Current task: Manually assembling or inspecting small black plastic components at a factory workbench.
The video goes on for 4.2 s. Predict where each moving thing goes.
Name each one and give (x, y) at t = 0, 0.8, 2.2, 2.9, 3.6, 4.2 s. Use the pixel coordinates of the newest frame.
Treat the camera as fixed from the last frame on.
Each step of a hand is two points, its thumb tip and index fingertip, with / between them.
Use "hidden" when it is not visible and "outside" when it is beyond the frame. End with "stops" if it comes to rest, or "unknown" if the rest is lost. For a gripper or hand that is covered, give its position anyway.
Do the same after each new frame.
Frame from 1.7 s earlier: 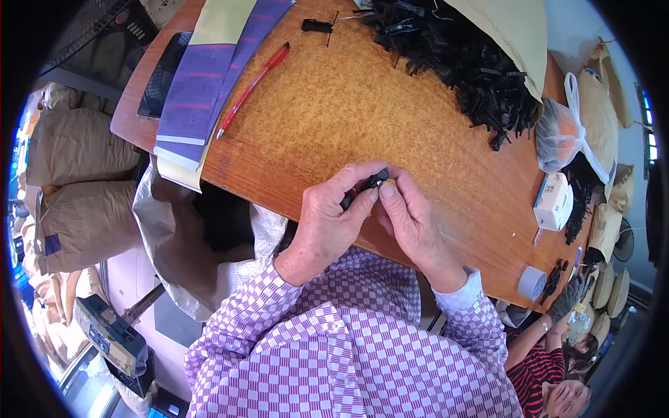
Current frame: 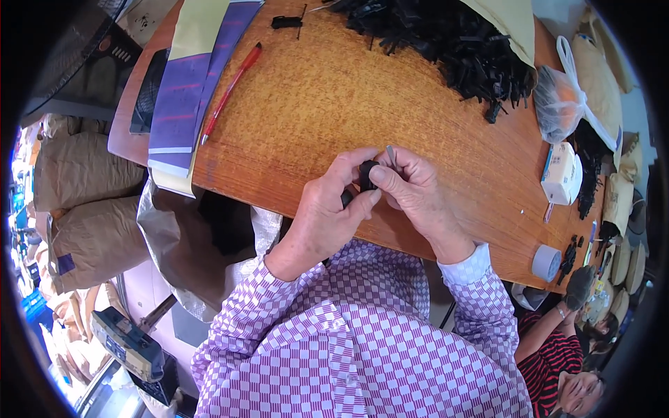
small metal blade: (392, 156) (303, 163) (395, 167) (353, 163) (414, 156) (397, 161)
black plastic clip: (367, 176) (290, 169) hidden hidden hidden hidden
black plastic clip: (286, 22) (286, 22) (362, 172) (347, 169) (353, 167) (370, 181)
left hand: (371, 193)/(371, 152) (300, 178)/(288, 158) (373, 190)/(374, 155) (353, 180)/(349, 154) (365, 158)/(374, 132) (378, 194)/(388, 155)
right hand: (372, 171)/(371, 176) (305, 169)/(302, 169) (383, 181)/(382, 171) (354, 171)/(355, 174) (405, 162)/(392, 157) (382, 175)/(371, 171)

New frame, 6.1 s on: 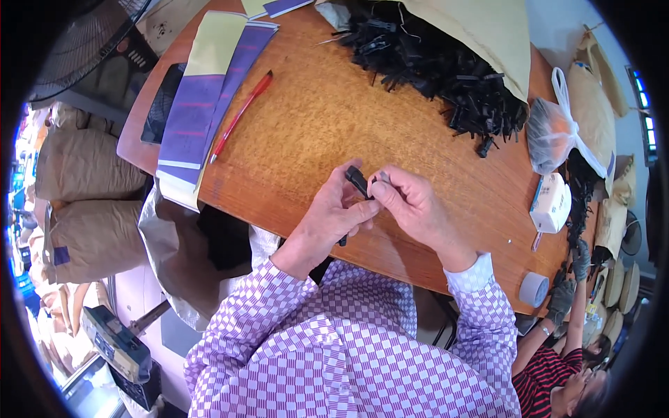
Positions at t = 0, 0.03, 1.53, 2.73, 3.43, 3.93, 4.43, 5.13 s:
small metal blade: (383, 178) (378, 179) hidden (354, 189) (322, 194) (361, 191) (403, 189) (371, 185)
black plastic clip: (358, 181) (354, 182) (356, 190) (336, 193) (320, 194) hidden hidden hidden
black plastic clip: hidden hidden hidden hidden hidden hidden (372, 173) (346, 198)
left hand: (376, 201)/(361, 168) (375, 203)/(360, 168) (370, 202)/(369, 177) (336, 206)/(339, 173) (317, 205)/(326, 181) (215, 231)/(214, 213) (367, 203)/(349, 147) (357, 218)/(354, 187)
right hand: (374, 187)/(373, 190) (370, 189)/(369, 195) (394, 191)/(382, 184) (357, 193)/(341, 189) (329, 199)/(323, 181) (483, 149)/(490, 135) (391, 194)/(381, 197) (357, 201)/(357, 196)

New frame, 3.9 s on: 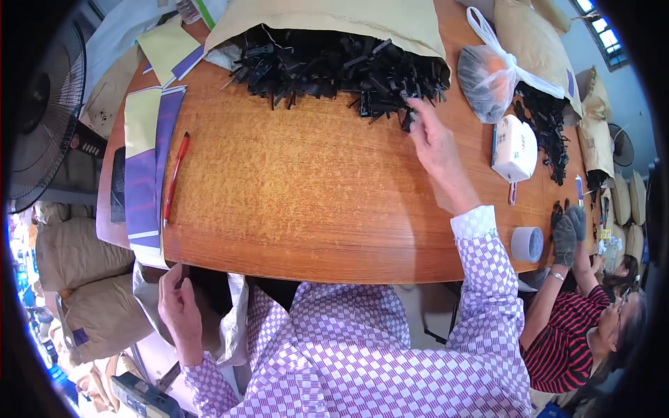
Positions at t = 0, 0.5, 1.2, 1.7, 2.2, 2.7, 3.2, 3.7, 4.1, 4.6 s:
small metal blade: (282, 214) (316, 199) (287, 205) (279, 224) (282, 220) (293, 209) (286, 208) (290, 224) (295, 218) hidden
black plastic clip: hidden (284, 194) (273, 224) (270, 226) (275, 226) (252, 224) (271, 236) (284, 223) (293, 219) (192, 278)
left hand: (186, 282)/(181, 266) (297, 222)/(264, 176) (288, 239)/(279, 210) (285, 235)/(272, 215) (285, 233)/(272, 216) (246, 225)/(253, 196) (273, 246)/(276, 212) (284, 235)/(282, 209) (292, 229)/(292, 203) (195, 280)/(194, 266)
right hand: (410, 123)/(413, 106) (304, 208)/(301, 213) (279, 223)/(281, 219) (281, 227)/(283, 229) (285, 226)/(284, 227) (282, 222)/(277, 216) (277, 232)/(275, 225) (291, 224)/(281, 216) (298, 222)/(288, 214) (381, 148)/(397, 130)

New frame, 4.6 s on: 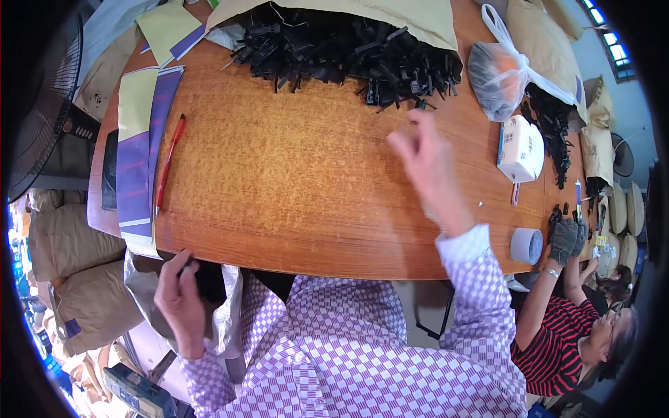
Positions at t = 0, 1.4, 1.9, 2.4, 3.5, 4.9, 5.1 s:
small metal blade: hidden (364, 145) (350, 144) hidden (290, 216) (292, 196) (300, 200)
black plastic clip: hidden (357, 178) (323, 177) (289, 213) (289, 213) (274, 226) (291, 229)
bunch of black plastic clips: hidden (333, 132) (309, 136) stops
left hand: (190, 270)/(189, 254) (195, 272)/(192, 261) (296, 231)/(271, 188) (294, 227)/(283, 190) (291, 226)/(282, 198) (257, 225)/(271, 193) (278, 232)/(292, 201)
right hand: (393, 138)/(409, 121) (357, 149)/(357, 123) (329, 157)/(331, 152) (296, 221)/(295, 215) (292, 218)/(292, 219) (284, 214)/(280, 207) (288, 223)/(283, 213)

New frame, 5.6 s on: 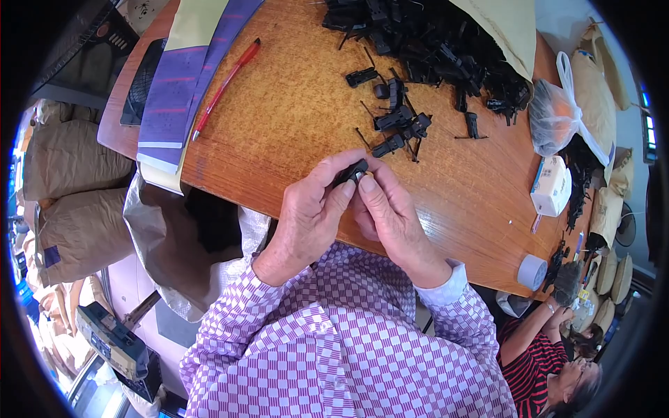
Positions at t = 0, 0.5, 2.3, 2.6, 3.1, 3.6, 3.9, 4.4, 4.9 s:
small metal blade: (359, 177) (333, 169) hidden (344, 186) (363, 180) (385, 174) (369, 174) (357, 170) (352, 192)
black plastic clip: (350, 173) (332, 168) hidden hidden hidden hidden hidden hidden hidden
black plastic clip: (388, 145) (388, 145) (324, 185) (332, 184) (356, 184) (324, 177) (315, 180) (330, 196) (343, 194)
left hand: (349, 184)/(359, 152) (327, 179)/(335, 153) (336, 201)/(341, 168) (339, 197)/(343, 163) (346, 189)/(359, 163) (310, 173)/(317, 147) (305, 179)/(316, 151) (332, 216)/(336, 169) (343, 208)/(348, 177)
right hand: (368, 175)/(347, 160) (336, 173)/(323, 158) (350, 191)/(344, 170) (346, 191)/(338, 173) (357, 185)/(348, 166) (367, 188)/(358, 173) (340, 201)/(334, 181) (334, 194)/(343, 197) (359, 197)/(351, 204)

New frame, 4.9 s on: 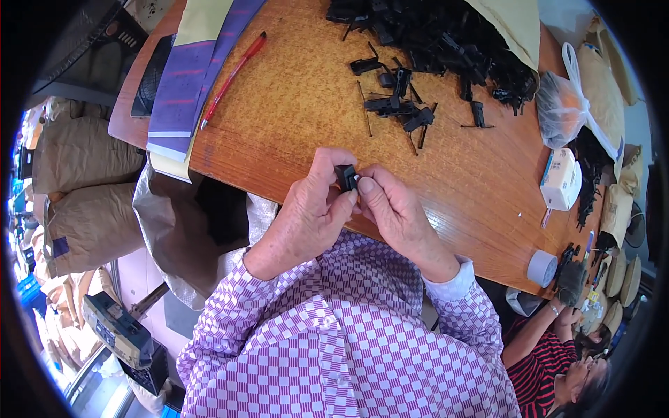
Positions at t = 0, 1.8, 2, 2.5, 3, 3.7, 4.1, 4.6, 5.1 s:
small metal blade: (356, 178) hidden hidden (389, 165) (387, 160) (383, 150) (385, 174) (376, 176) hidden
black plastic clip: (419, 119) (375, 155) (375, 149) (381, 164) (359, 148) (361, 182) (370, 174) (363, 173) (260, 205)
left hand: (347, 194)/(352, 163) (359, 153)/(372, 132) (370, 163)/(374, 136) (382, 175)/(392, 147) (358, 160)/(362, 128) (360, 182)/(369, 152) (375, 191)/(383, 157) (371, 186)/(371, 164) (269, 210)/(265, 194)
right hand: (363, 182)/(355, 190) (381, 189)/(383, 182) (398, 180)/(396, 163) (394, 169)/(383, 154) (377, 165)/(374, 146) (371, 169)/(365, 167) (389, 179)/(378, 185) (379, 180)/(372, 182) (356, 159)/(358, 143)

